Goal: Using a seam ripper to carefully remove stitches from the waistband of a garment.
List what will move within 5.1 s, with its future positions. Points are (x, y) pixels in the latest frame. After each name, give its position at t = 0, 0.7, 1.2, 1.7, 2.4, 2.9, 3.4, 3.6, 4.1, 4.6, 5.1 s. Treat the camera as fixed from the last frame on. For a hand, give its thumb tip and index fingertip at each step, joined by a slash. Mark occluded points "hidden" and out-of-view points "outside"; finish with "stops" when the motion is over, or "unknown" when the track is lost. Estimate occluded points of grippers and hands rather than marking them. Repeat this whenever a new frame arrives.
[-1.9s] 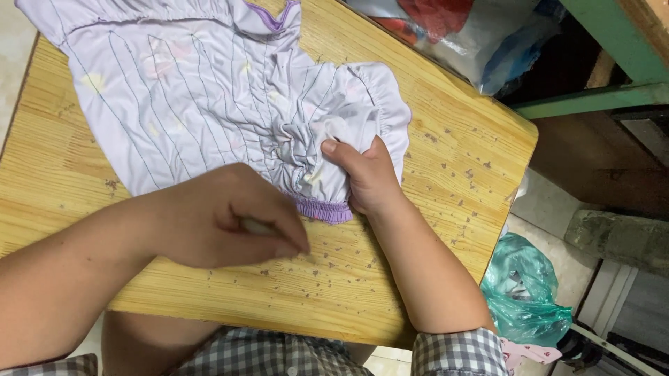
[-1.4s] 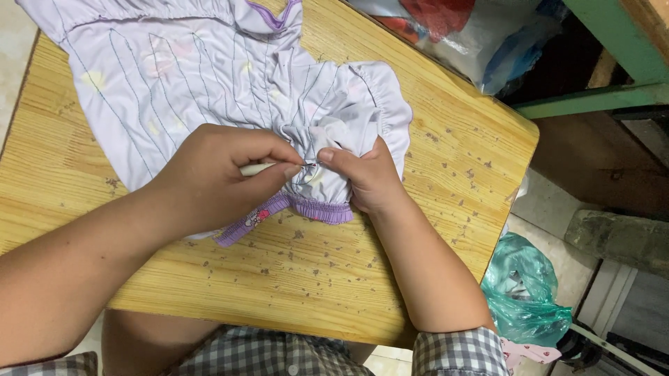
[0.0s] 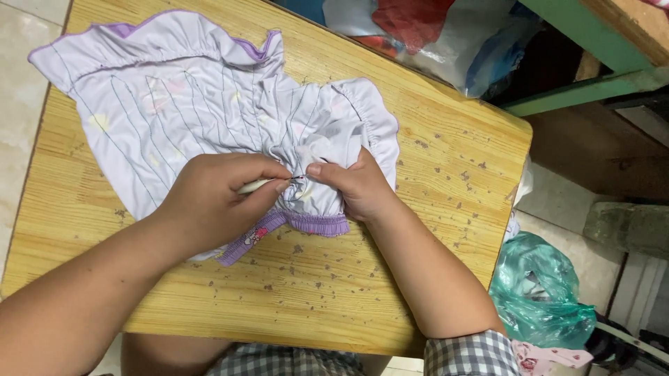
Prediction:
white-handled seam ripper: (263, 184) (263, 184) (264, 185) (266, 185) (266, 185) (265, 183) (263, 184) (262, 183) (258, 181) (262, 183) (252, 202)
left hand: (283, 183)/(291, 179) (281, 181)/(297, 176) (281, 182)/(298, 179) (281, 181)/(298, 179) (281, 180)/(298, 178) (281, 179)/(297, 174) (280, 180)/(296, 175) (279, 179)/(295, 174) (277, 176)/(292, 173) (280, 178)/(296, 175) (278, 205)/(298, 203)

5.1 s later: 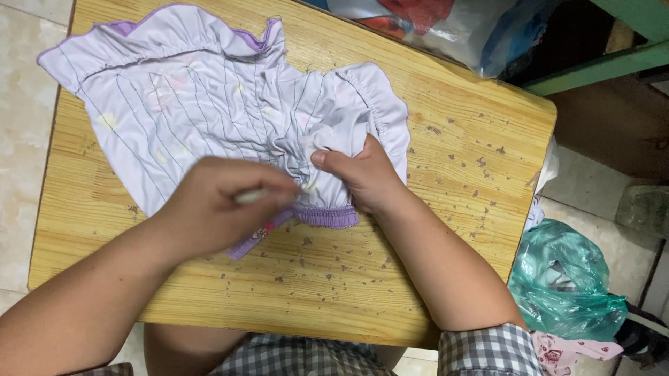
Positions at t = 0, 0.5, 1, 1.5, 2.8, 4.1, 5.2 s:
white-handled seam ripper: (254, 195) (260, 175) (261, 186) (254, 171) (253, 172) (262, 199) (257, 173)
left hand: (281, 198)/(301, 195) (281, 168)/(296, 165) (285, 183)/(305, 183) (282, 168)/(289, 162) (281, 167)/(290, 164) (291, 201)/(303, 198) (282, 168)/(289, 163)

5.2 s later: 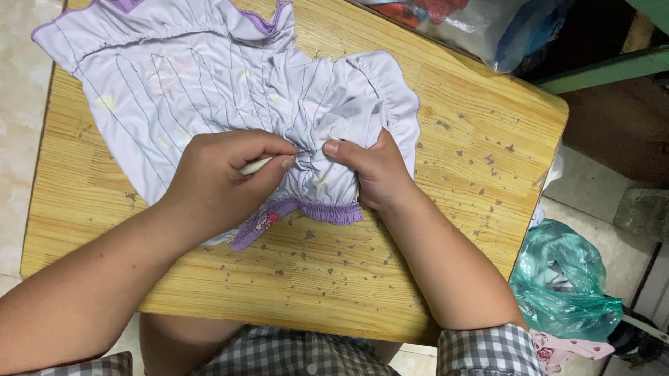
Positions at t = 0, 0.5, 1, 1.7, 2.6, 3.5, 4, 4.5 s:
white-handled seam ripper: (263, 163) (264, 163) (266, 165) (265, 195) (270, 167) (275, 202) (264, 162) (264, 163)
left hand: (289, 159)/(297, 154) (289, 159)/(298, 154) (292, 161)/(301, 156) (296, 204)/(311, 191) (295, 165)/(305, 158) (302, 211)/(320, 204) (287, 161)/(294, 151) (286, 162)/(294, 151)

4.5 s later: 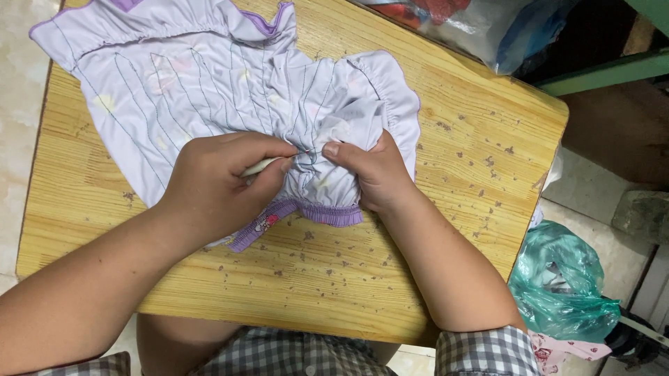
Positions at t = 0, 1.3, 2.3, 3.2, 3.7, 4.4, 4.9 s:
white-handled seam ripper: (264, 164) (262, 162) (264, 163) (257, 159) (256, 153) (266, 160) (266, 166)

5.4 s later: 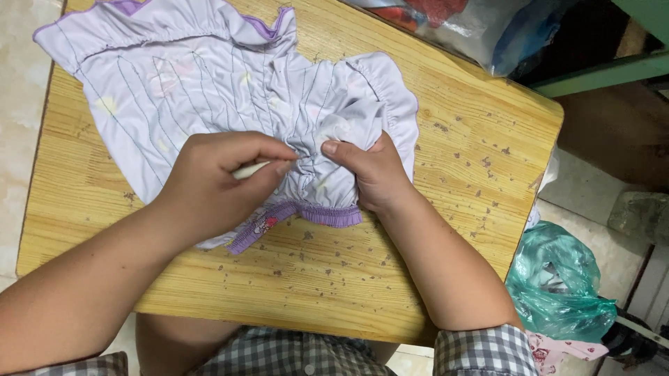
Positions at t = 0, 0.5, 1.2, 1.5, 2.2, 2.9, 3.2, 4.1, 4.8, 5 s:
white-handled seam ripper: (258, 168) (260, 161) (247, 218) (260, 162) (266, 163) (260, 169) (260, 163) (264, 160) (267, 162) (267, 172)
left hand: (286, 165)/(296, 158) (285, 156)/(293, 149) (274, 239)/(290, 241) (285, 160)/(296, 151) (292, 162)/(300, 152) (292, 176)/(301, 173) (292, 165)/(299, 163) (286, 157)/(292, 149) (288, 159)/(296, 154) (297, 170)/(303, 163)
right hand: (324, 146)/(327, 118) (322, 150)/(322, 126) (322, 145)/(323, 112) (326, 149)/(326, 116) (322, 153)/(322, 120) (333, 145)/(330, 110) (316, 149)/(315, 127) (325, 148)/(326, 111) (322, 153)/(321, 116) (322, 151)/(322, 117)

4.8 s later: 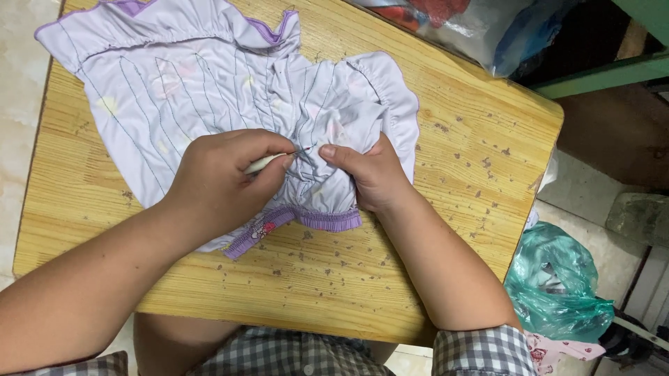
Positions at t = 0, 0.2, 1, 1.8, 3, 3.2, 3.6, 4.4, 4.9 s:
white-handled seam ripper: (267, 161) (266, 171) (263, 161) (276, 198) (270, 219) (268, 175) (266, 158) stops
left hand: (287, 159)/(295, 153) (297, 169)/(303, 163) (285, 156)/(292, 154) (301, 203)/(313, 200) (296, 234)/(315, 234) (297, 175)/(310, 171) (288, 156)/(295, 146) stops

